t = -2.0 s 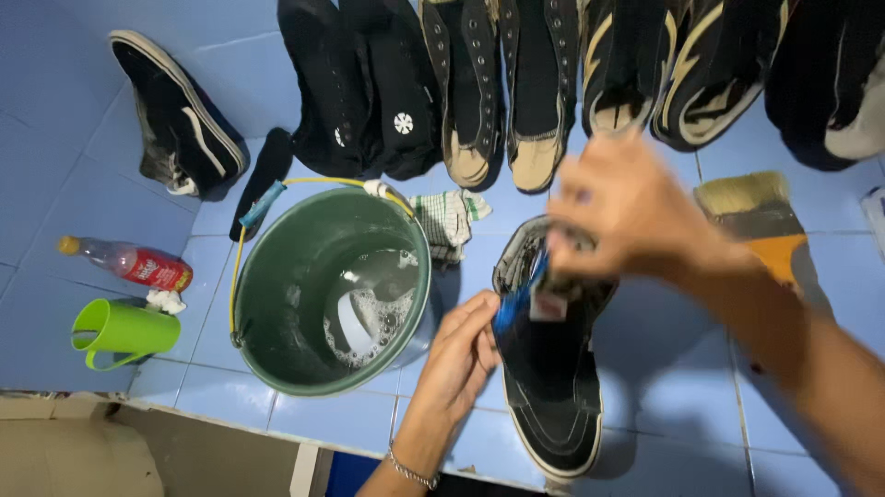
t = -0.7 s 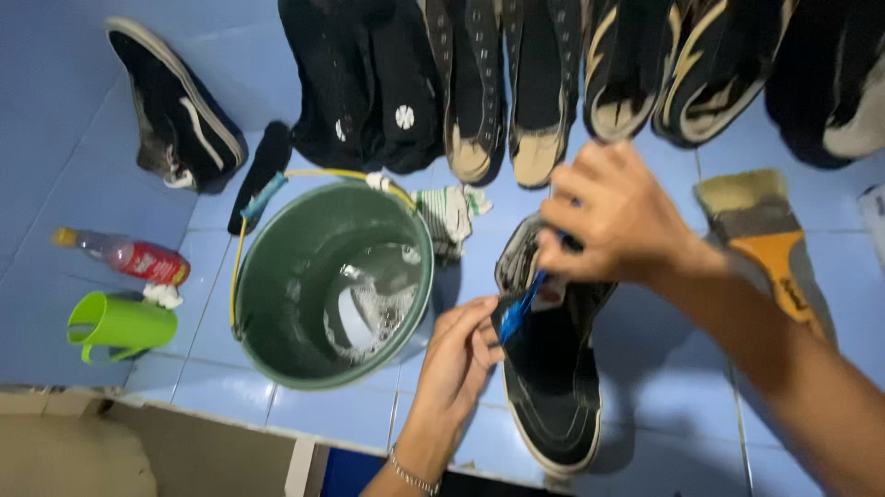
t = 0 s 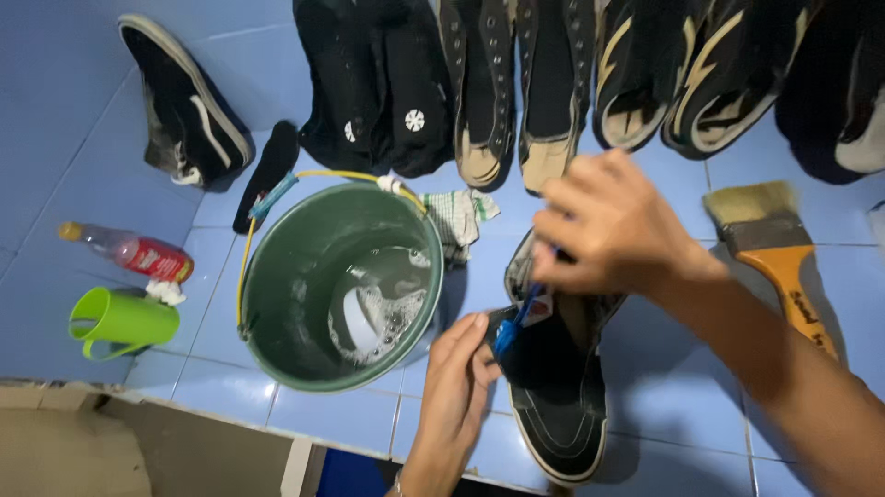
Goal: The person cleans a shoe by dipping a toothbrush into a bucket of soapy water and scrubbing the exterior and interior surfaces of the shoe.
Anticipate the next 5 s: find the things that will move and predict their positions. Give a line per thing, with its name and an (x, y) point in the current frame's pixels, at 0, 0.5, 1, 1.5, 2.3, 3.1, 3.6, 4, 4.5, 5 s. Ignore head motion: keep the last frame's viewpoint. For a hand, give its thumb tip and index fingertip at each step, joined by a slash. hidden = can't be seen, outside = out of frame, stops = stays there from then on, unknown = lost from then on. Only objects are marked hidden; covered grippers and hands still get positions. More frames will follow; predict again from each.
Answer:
blue toothbrush: (527, 304) (538, 290) (554, 280) (577, 264) (543, 307) (551, 293) (585, 284) (571, 331) (572, 345) (558, 307)
left hand: (490, 322)/(503, 332) (482, 330)/(504, 326) (517, 311)/(519, 326) (495, 315)/(506, 332) (484, 354)/(509, 338) (476, 359)/(520, 346) (505, 339)/(537, 344) (525, 321)/(519, 351) (493, 328)/(483, 313) (476, 350)/(479, 334)
right hand: (543, 240)/(563, 239) (570, 227)/(580, 226) (586, 221)/(602, 224) (605, 207)/(631, 215) (562, 242)/(583, 239) (584, 243)/(604, 249) (617, 245)/(645, 259) (597, 291)/(632, 298) (596, 306)/(640, 318) (583, 275)/(616, 292)

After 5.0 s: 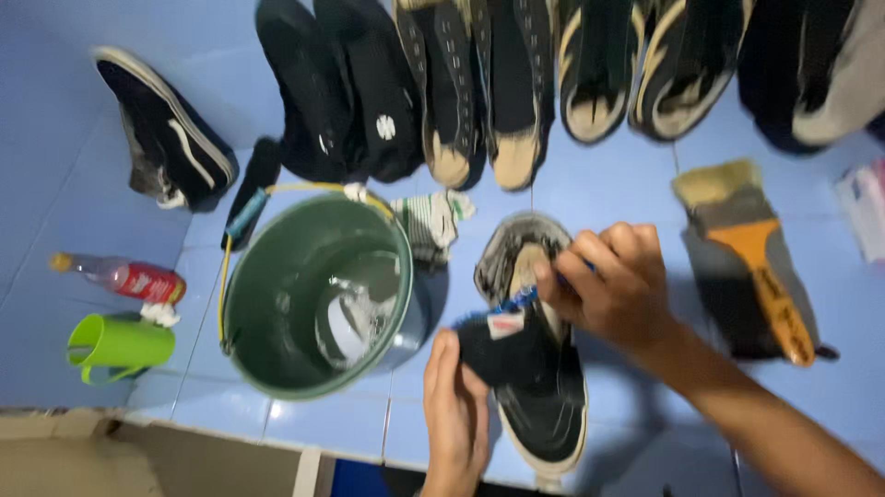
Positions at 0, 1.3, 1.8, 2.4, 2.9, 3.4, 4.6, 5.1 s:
blue toothbrush: (519, 300) (533, 344) (512, 361) (523, 339) (518, 362) (544, 359) (559, 349) (538, 306)
left hand: (451, 348)/(456, 331) (438, 357)/(451, 365) (445, 372)/(457, 394) (461, 346)/(468, 365) (461, 321)/(463, 335) (459, 307)/(461, 328) (484, 292)/(486, 309) (464, 296)/(459, 320)
right hand: (539, 266)/(573, 281) (574, 348)/(584, 360) (550, 380)/(543, 379) (557, 350)/(580, 367) (549, 358)/(562, 360) (566, 344)/(597, 336) (600, 347)/(591, 345) (577, 305)/(585, 307)

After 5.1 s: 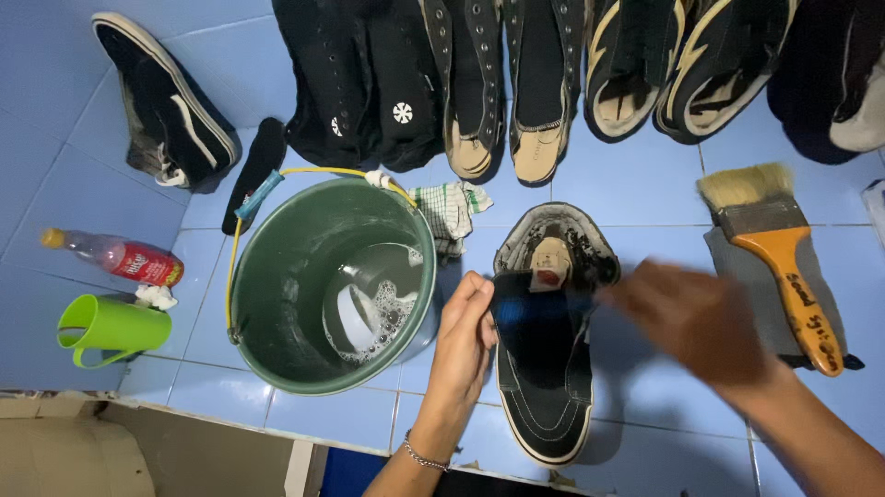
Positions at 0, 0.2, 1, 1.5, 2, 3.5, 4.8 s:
blue toothbrush: (567, 302) (555, 309) (573, 317) (677, 232) (406, 226) (392, 283) (666, 230)
black high-top sneaker with red tongue label: (549, 331) (549, 329) (550, 331) (548, 329) (535, 348) (535, 348) (545, 330)
left hand: (490, 289)/(483, 314) (489, 292)/(478, 317) (484, 296)/(478, 317) (467, 303)/(468, 324) (363, 474)/(356, 459) (292, 407)/(320, 370) (540, 281)/(547, 252)
right hand: (609, 303)/(618, 305) (587, 306)/(621, 307) (609, 306)/(646, 315) (715, 244)/(705, 266) (448, 245)/(453, 223) (394, 284)/(420, 278) (715, 202)/(764, 243)

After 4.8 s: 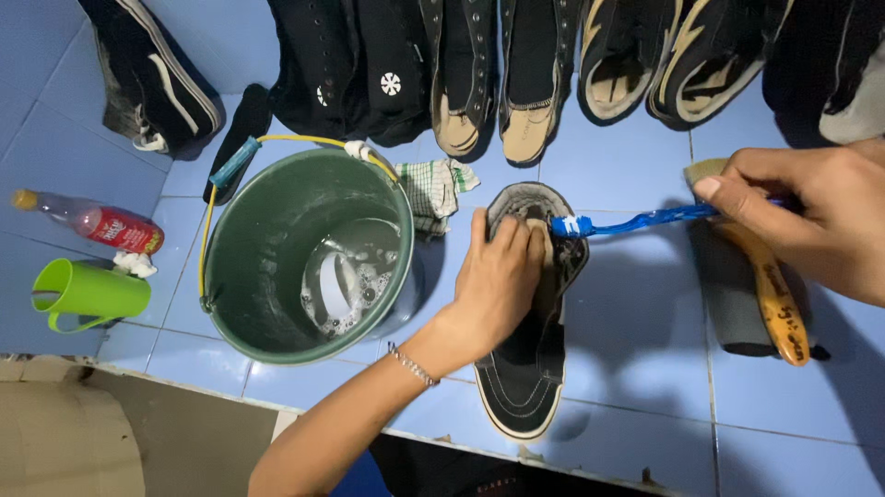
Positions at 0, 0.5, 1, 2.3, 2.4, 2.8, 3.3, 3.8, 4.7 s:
blue toothbrush: (653, 218) (652, 244) (589, 253) (557, 238) (558, 245) (596, 255) (589, 238) (577, 255) (551, 248)
left hand: (526, 266)/(534, 236) (522, 287)/(510, 284) (470, 287)/(452, 299) (468, 280)/(462, 301) (469, 280)/(463, 303) (479, 272)/(466, 292) (477, 272)/(468, 291) (483, 268)/(470, 289) (485, 276)/(471, 297)
right hand: (703, 191)/(747, 235) (695, 225)/(735, 256) (628, 280)/(639, 262) (569, 249)/(607, 227) (564, 251)/(612, 233) (601, 249)/(652, 228) (598, 182)/(636, 178) (581, 198)/(598, 180) (557, 188)/(581, 182)

